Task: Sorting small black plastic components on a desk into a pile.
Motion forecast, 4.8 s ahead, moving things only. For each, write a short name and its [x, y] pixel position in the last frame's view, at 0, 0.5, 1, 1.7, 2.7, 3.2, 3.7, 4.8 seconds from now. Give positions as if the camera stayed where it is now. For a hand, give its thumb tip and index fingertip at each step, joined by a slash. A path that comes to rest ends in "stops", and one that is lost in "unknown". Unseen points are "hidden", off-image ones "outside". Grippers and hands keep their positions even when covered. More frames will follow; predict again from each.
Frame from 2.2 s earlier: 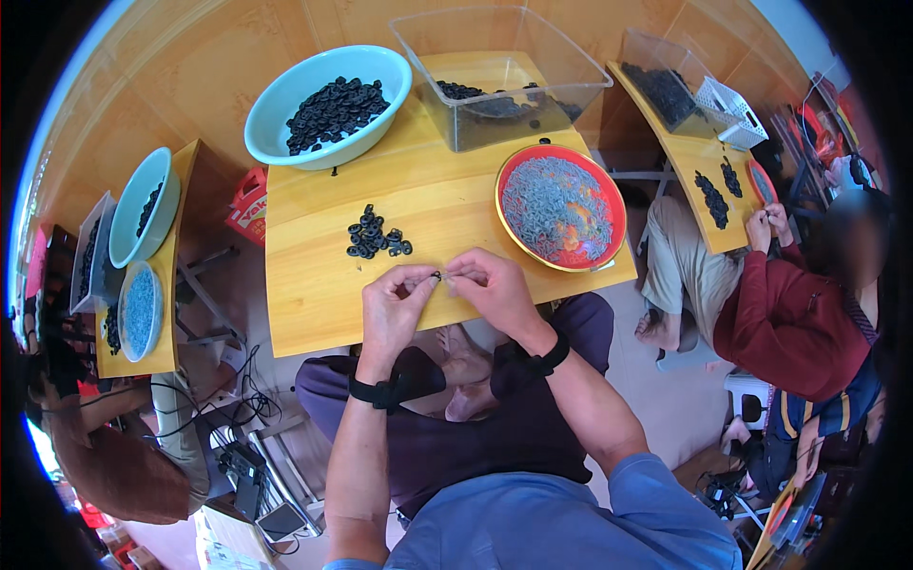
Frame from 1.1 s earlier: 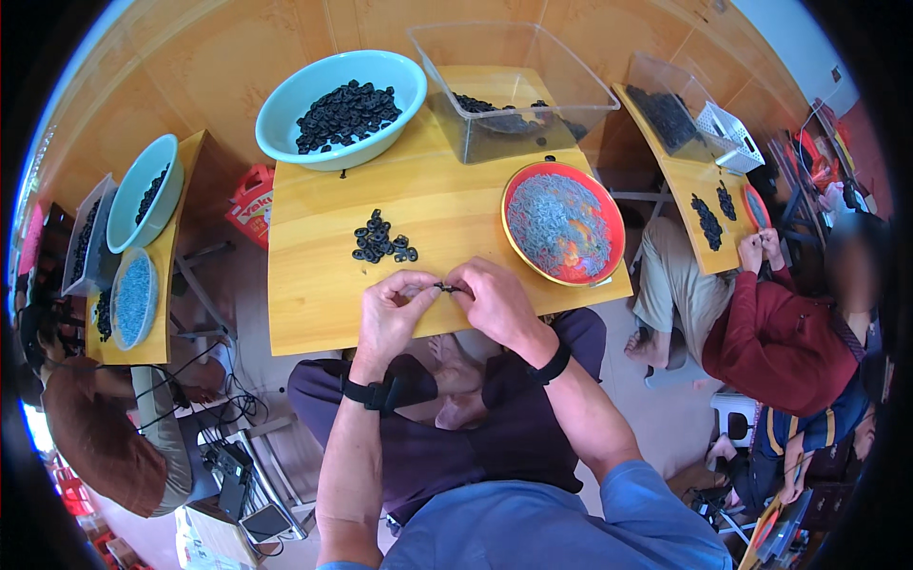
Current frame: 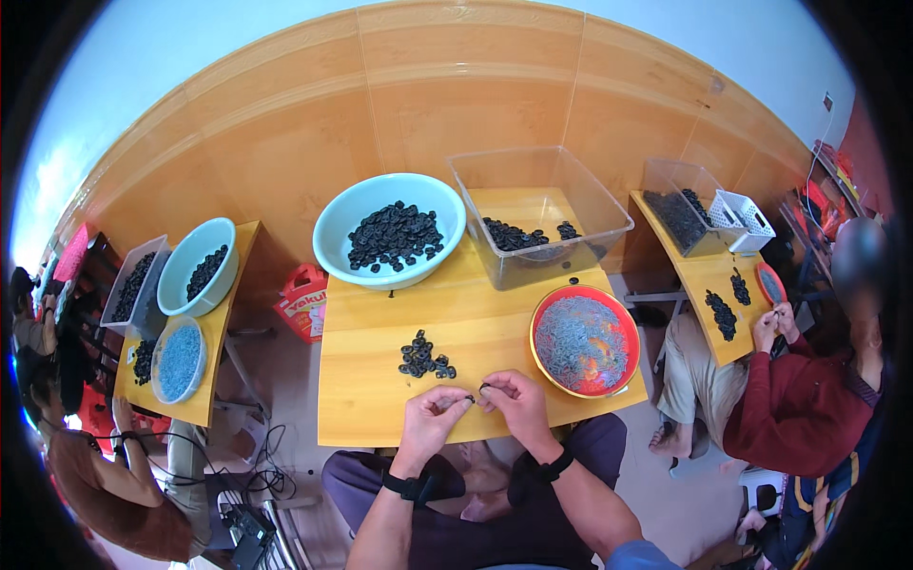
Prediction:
left hand: [466, 402]/[467, 393] [461, 387]/[459, 379] [464, 389]/[461, 381] [465, 389]/[462, 383] [473, 401]/[468, 386] [479, 410]/[475, 392] [483, 409]/[473, 396] [413, 368]/[407, 360]
right hand: [486, 389]/[485, 382] [486, 385]/[482, 373] [482, 388]/[476, 377] [483, 383]/[478, 380] [482, 387]/[479, 384] [479, 394]/[483, 388] [479, 396]/[484, 393] [457, 358]/[451, 349]

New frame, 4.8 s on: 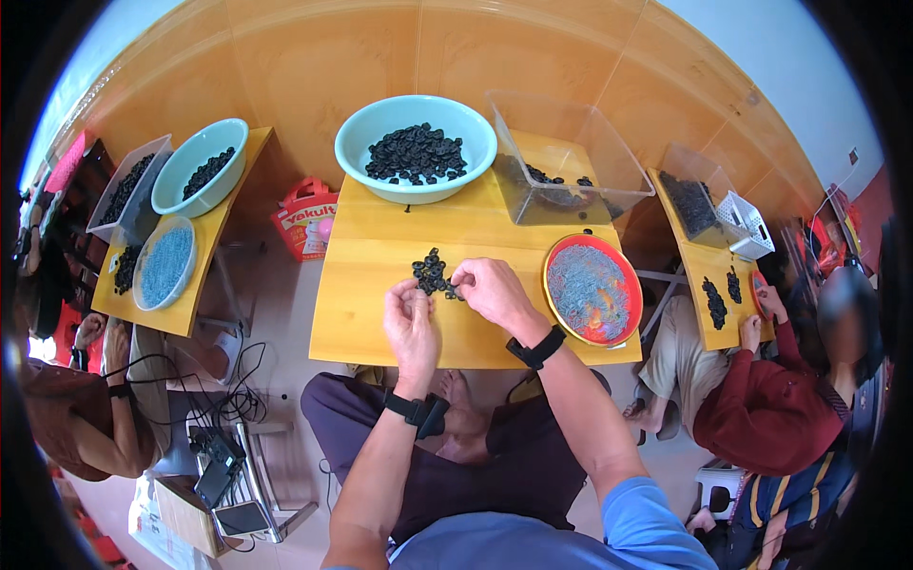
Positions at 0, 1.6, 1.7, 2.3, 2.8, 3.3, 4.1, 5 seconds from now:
small black plastic insert: hidden [453, 302] [452, 303] [455, 305] [463, 309] stops
left hand: [419, 291]/[414, 281] [451, 308]/[453, 300] [450, 308]/[452, 300] [453, 310]/[453, 303] [459, 315]/[459, 304] [463, 317]/[463, 308] stops
right hand: [464, 288]/[460, 278] [604, 312]/[601, 309] [606, 315]/[602, 312] [601, 324]/[599, 323] [557, 319]/[559, 318] [484, 315]/[483, 311] [480, 318]/[480, 314] [479, 317]/[478, 317]

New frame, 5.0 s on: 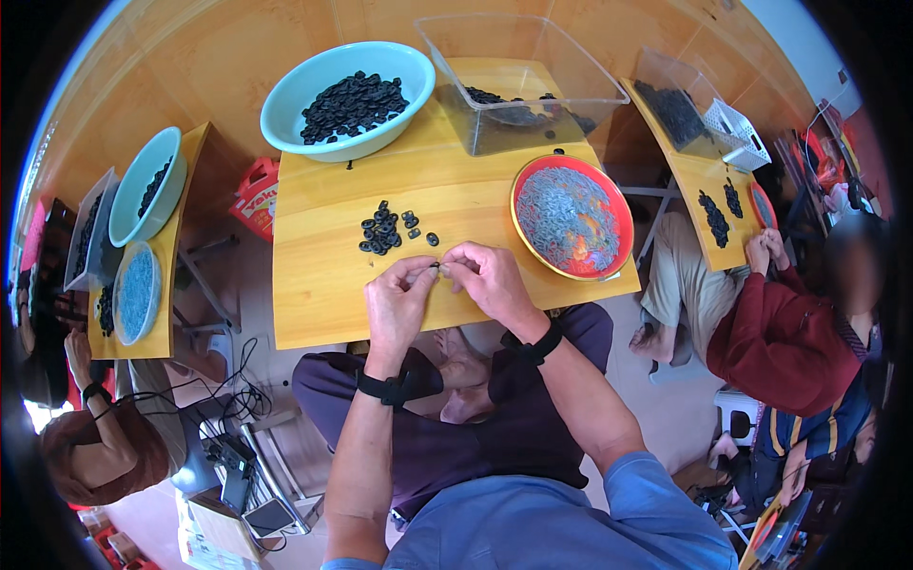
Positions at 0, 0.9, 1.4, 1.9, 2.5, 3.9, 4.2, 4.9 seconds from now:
small black plastic insert: [435, 265] [419, 252] [431, 257] [429, 261] [429, 264] [436, 261] stops
black oval plastic shell: [432, 238] [441, 248] [454, 258] [446, 258] stops
left hand: [432, 271]/[428, 264] [416, 258]/[415, 248] [426, 262]/[425, 252] [426, 264]/[424, 258] stops
right hand: [447, 267]/[447, 266] [453, 253]/[441, 244] [461, 262]/[452, 256] stops

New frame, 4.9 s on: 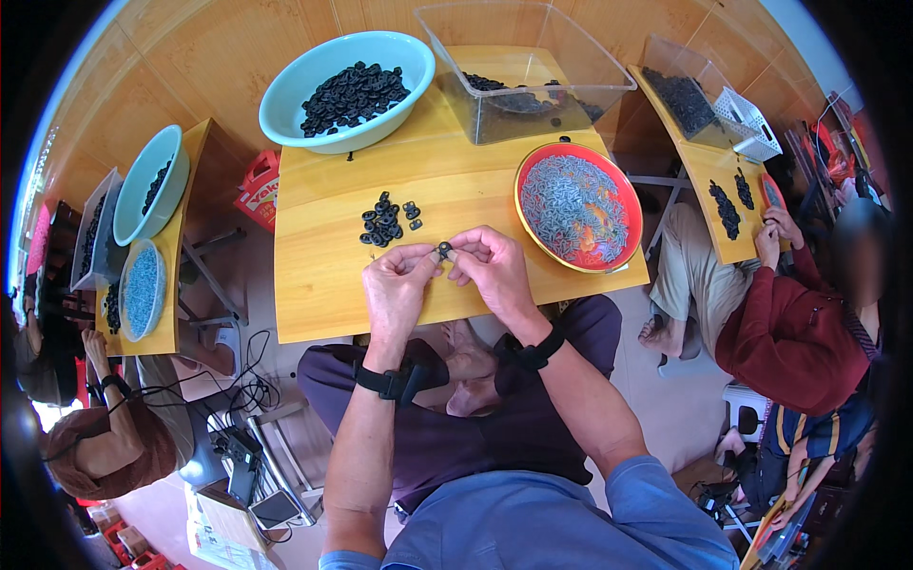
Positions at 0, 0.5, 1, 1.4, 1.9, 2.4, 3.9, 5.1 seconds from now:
small black plastic insert: [439, 254] [441, 256] [445, 272] [443, 273] [467, 269] hidden hidden hidden
black oval plastic shell: [445, 248] [444, 255] [447, 270] [445, 271] [468, 267] hidden hidden hidden
left hand: [433, 255]/[431, 251] [438, 264]/[433, 253] [455, 281]/[445, 261] [453, 279]/[441, 266] [456, 277]/[450, 250] [425, 264]/[433, 260] [430, 266]/[424, 256] [412, 259]/[416, 252]
right hand: [452, 252]/[451, 245] [452, 257]/[451, 251] [453, 265]/[456, 257] [450, 265]/[452, 259] [469, 255]/[466, 251] [432, 210]/[421, 203] [452, 259]/[448, 252] [582, 254]/[581, 251]

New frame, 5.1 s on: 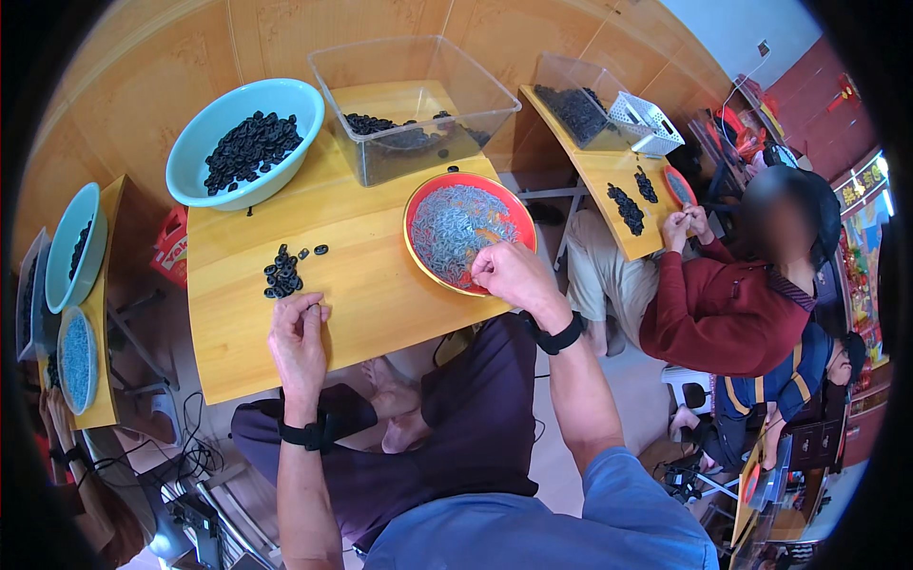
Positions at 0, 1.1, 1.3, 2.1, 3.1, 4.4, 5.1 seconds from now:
black oval plastic shell: [321, 249] [321, 249] [321, 249] [321, 249] [321, 249] [332, 266] [347, 291]
right hand: [481, 278]/[481, 275] [401, 291]/[400, 288] [358, 304]/[353, 301] [348, 305]/[347, 302] [347, 298]/[345, 297] [343, 266]/[337, 262] [358, 295]/[350, 284]

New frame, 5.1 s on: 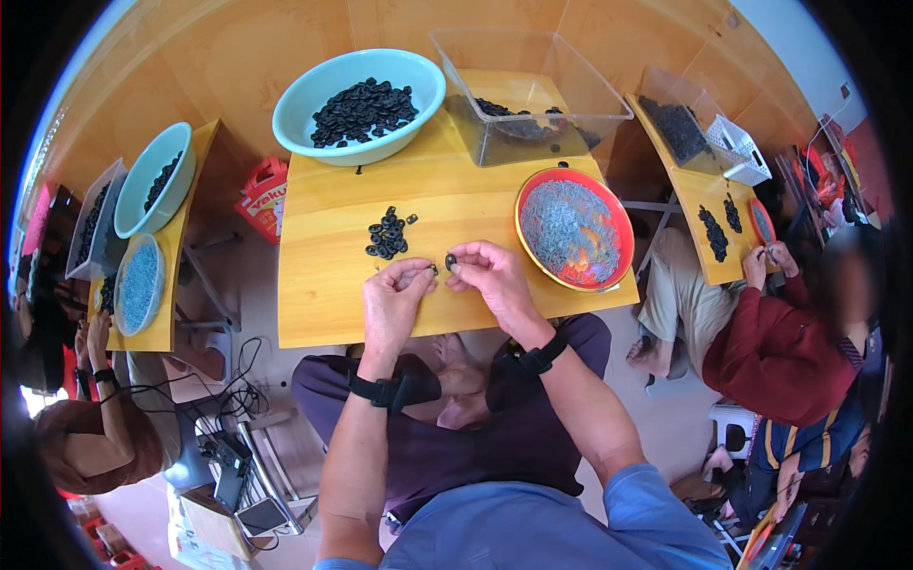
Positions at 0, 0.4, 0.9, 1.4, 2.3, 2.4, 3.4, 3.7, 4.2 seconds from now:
small black plastic insert: [434, 268] [432, 269] [435, 272] [436, 272] [448, 288] [448, 287] hidden hidden hidden
black oval plastic shell: [451, 261] [446, 265] [440, 266] [441, 268] [449, 285] [449, 285] hidden hidden hidden
left hand: [429, 272]/[428, 264] [430, 271]/[428, 266] [429, 270]/[428, 266] [430, 270]/[429, 267] [457, 295]/[450, 277] [458, 296]/[449, 278] [461, 289]/[454, 276] [444, 278]/[443, 272] [445, 275]/[443, 270]
right hand: [459, 268]/[452, 256] [453, 271]/[445, 259] [450, 272]/[442, 264] [452, 273]/[441, 261] [452, 280]/[452, 269] [451, 281]/[452, 270] [471, 274]/[469, 265] [430, 175]/[420, 165] [436, 222]/[423, 214]

